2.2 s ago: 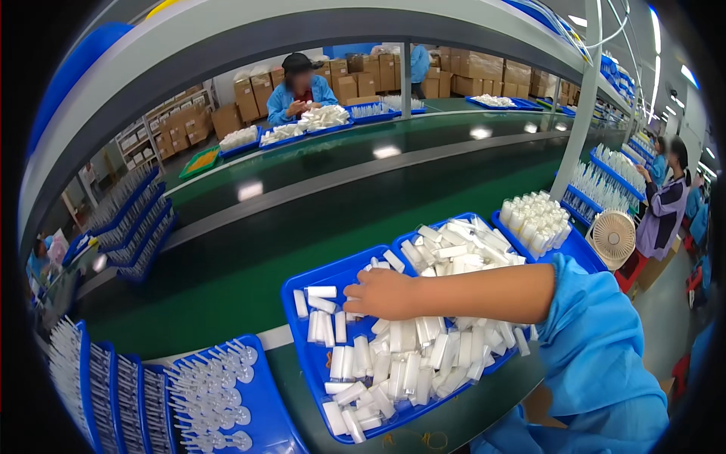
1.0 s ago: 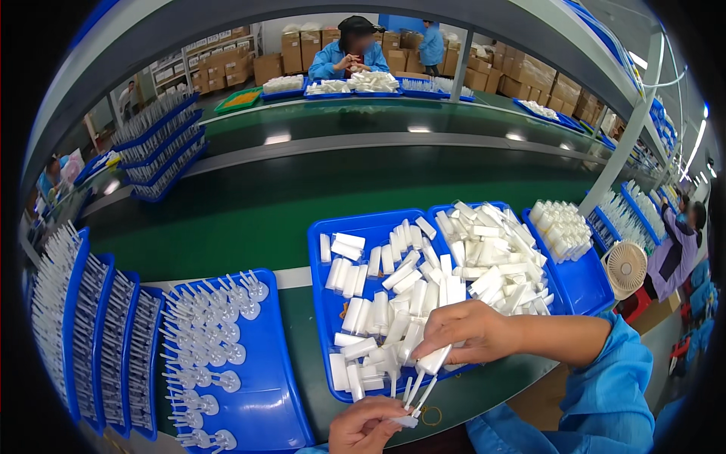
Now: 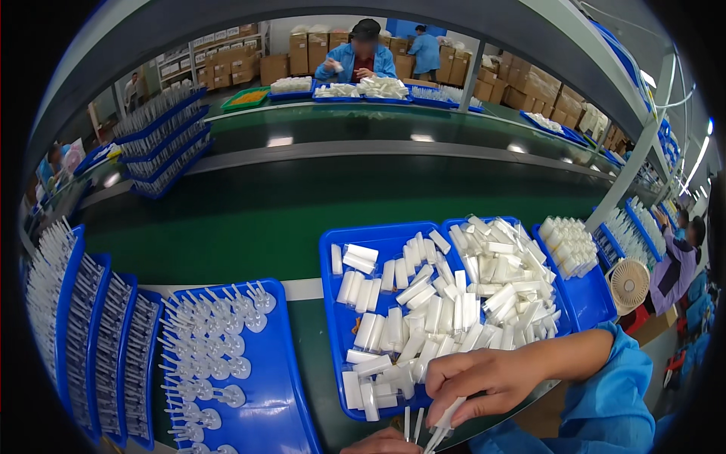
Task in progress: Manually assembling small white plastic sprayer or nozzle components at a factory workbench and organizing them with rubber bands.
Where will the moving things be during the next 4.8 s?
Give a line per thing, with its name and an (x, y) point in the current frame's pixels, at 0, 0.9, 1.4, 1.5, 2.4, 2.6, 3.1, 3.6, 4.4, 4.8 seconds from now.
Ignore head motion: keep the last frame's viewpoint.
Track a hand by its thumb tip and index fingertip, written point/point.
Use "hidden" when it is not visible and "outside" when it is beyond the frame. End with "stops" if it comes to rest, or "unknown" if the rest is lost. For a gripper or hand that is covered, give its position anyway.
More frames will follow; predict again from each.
white pronged plastic base: (417, 446) (376, 437) (376, 422) (379, 425) (384, 433) (375, 431) (411, 430) (427, 446) (406, 440) (411, 432)
white plastic tube segment: (450, 413) (389, 413) (394, 399) (397, 401) (397, 397) (387, 395) (426, 396) (444, 419) (425, 410) (426, 401)
white plastic tube segment: (362, 252) (362, 252) (362, 252) (362, 252) (362, 252) (363, 251) (413, 349) (445, 390) (414, 407) (414, 397)
white plastic tube segment: (440, 242) (440, 242) (440, 242) (440, 242) (440, 242) (440, 242) (440, 242) (440, 242) (431, 263) (424, 278)
left hand: outside (377, 430)/(367, 421) (377, 422)/(368, 410) (382, 424)/(370, 413) (377, 431)/(364, 418) (377, 432)/(363, 420) (412, 429)/(412, 424) (429, 450)/(430, 449) (408, 442)/(397, 433) (413, 433)/(410, 430)
right hand: (451, 423)/(427, 419) (395, 425)/(376, 415) (395, 408)/(382, 403) (398, 411)/(385, 406) (358, 246)/(355, 237) (374, 257)/(364, 244) (407, 352)/(376, 319) (443, 377)/(437, 375) (434, 246)/(428, 233) (400, 297)/(398, 269)

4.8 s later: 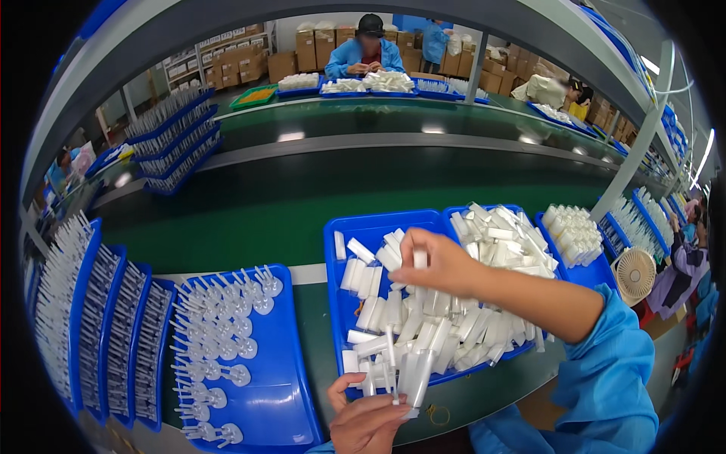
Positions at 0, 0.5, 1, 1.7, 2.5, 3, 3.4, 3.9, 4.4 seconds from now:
white pronged plastic base: (404, 411) (417, 412) (429, 411) (434, 418) (432, 416) (419, 419) (408, 421) (395, 423) (423, 430)
white plastic tube segment: (420, 380) (437, 385) (447, 394) (457, 394) (454, 394) (470, 425) (445, 411) (412, 391) (444, 400)
white plastic tube segment: (408, 376) (424, 376) (433, 389) (437, 386) (435, 394) hidden hidden hidden hidden
white plastic tube segment: (421, 260) (456, 331) (463, 354) (463, 344) (457, 353) (478, 402) (444, 416) (407, 388) (434, 391)
white plastic tube segment: hidden hidden hidden hidden hidden hidden hidden (408, 235) (431, 357)
left hand: (406, 413)/(403, 409) (420, 419)/(423, 416) (423, 424)/(435, 417) (427, 426)/(439, 422) (428, 423)/(431, 421) (426, 444)/(436, 443) (422, 432)/(410, 425) (400, 422)/(388, 413) (424, 430)/(423, 423)
right hand: (398, 279)/(397, 253) (417, 317)/(399, 313) (440, 376)/(452, 369) (434, 313)/(448, 326) (428, 353)/(441, 345) (467, 409)/(466, 393) (437, 421)/(426, 407) (412, 254)/(416, 240) (440, 351)/(422, 350)

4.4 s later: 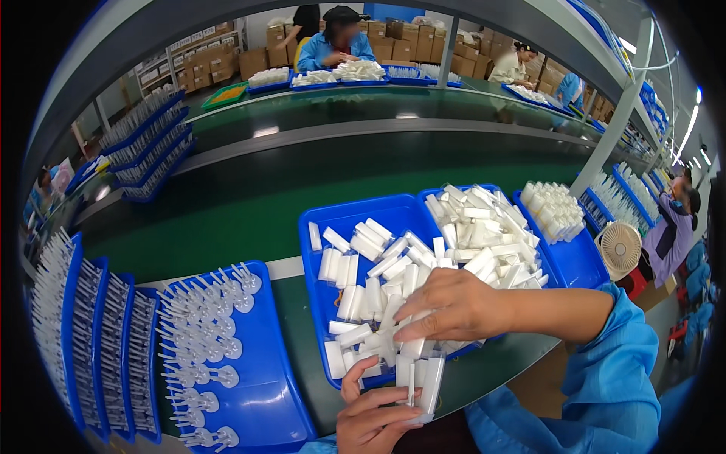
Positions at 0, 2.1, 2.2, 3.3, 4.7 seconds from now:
white pronged plastic base: (414, 418) (435, 434) (435, 434) (435, 443) (411, 422)
white plastic tube segment: (432, 386) (461, 410) (462, 408) hidden hidden
white plastic tube segment: (414, 343) (451, 388) (449, 389) (433, 415) hidden
left hand: (415, 418)/(412, 411) (433, 440)/(436, 432) (434, 440)/(437, 432) (439, 450)/(379, 384) (432, 423)/(417, 411)
right hand: (422, 336)/(403, 336) (466, 387)/(442, 386) (464, 388)/(441, 388) (462, 438)/(435, 434) (531, 317)/(544, 297)

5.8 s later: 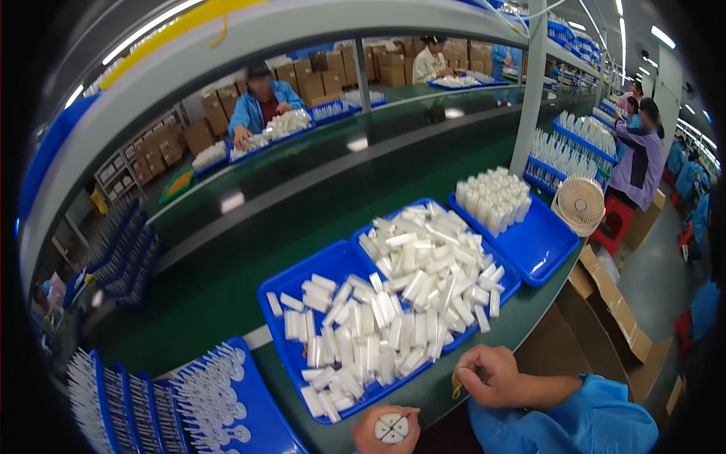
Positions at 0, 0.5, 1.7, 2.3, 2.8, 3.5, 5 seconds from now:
white pronged plastic base: (391, 429) hidden (443, 442) hidden hidden hidden (426, 440)
left hand: (414, 415)/(405, 412) (425, 393)/(406, 383) (458, 450)/(413, 399) (397, 439)/(384, 441) (401, 427)/(393, 430) (414, 427)/(409, 432) (431, 434)/(425, 427)
right hand: (451, 381)/(454, 376) (437, 389)/(437, 383) (467, 439)/(450, 431) (501, 134)/(493, 106) outside (226, 19)/(229, 15) (430, 403)/(411, 398)

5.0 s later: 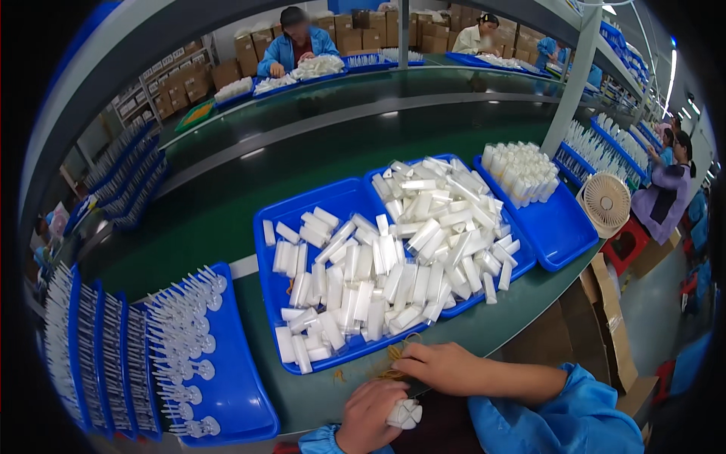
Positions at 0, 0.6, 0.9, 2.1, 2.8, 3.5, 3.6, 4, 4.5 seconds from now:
white pronged plastic base: (404, 415) (398, 388) (377, 395) (391, 403) (416, 403) (421, 404) (427, 405) (553, 232) (547, 187)
left hand: (410, 410)/(406, 401) (389, 393)/(393, 372) (376, 393)/(374, 376) (426, 414)/(416, 399) (443, 434)/(435, 399) (429, 399)/(419, 382) (432, 399)/(424, 379) (345, 430)/(341, 399) (229, 408)/(219, 398)
right hand: (415, 374)/(396, 363) (414, 371)/(399, 345) (433, 366)/(421, 343) (446, 382)/(434, 355) (523, 345)/(517, 362) (440, 414)/(411, 384) (431, 425)/(414, 403) (554, 250)/(558, 225) (555, 176)/(559, 176)

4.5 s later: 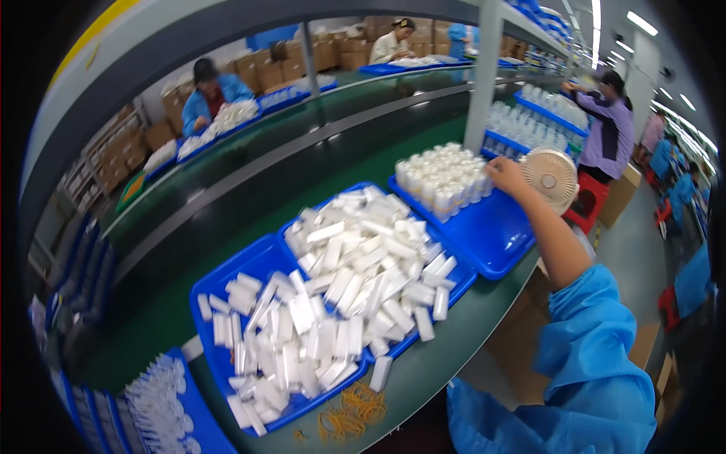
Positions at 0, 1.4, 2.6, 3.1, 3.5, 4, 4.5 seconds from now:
white pronged plastic base: hidden (173, 415) (390, 453) outside outside (400, 448) (392, 449)
white plastic tube segment: hidden (427, 381) (412, 404) outside (398, 442) (419, 433) (408, 436)
white plastic tube segment: (380, 373) (380, 373) (380, 373) (380, 373) (385, 368) (410, 391) (411, 401)
left hand: outside (190, 425)/(186, 419) outside outside outside outside outside
right hand: (486, 168)/(491, 166) (420, 389)/(422, 343) (413, 400)/(412, 390) (413, 452)/(393, 447) (409, 378)/(381, 375) (413, 391)/(388, 357) (415, 398)/(413, 387)

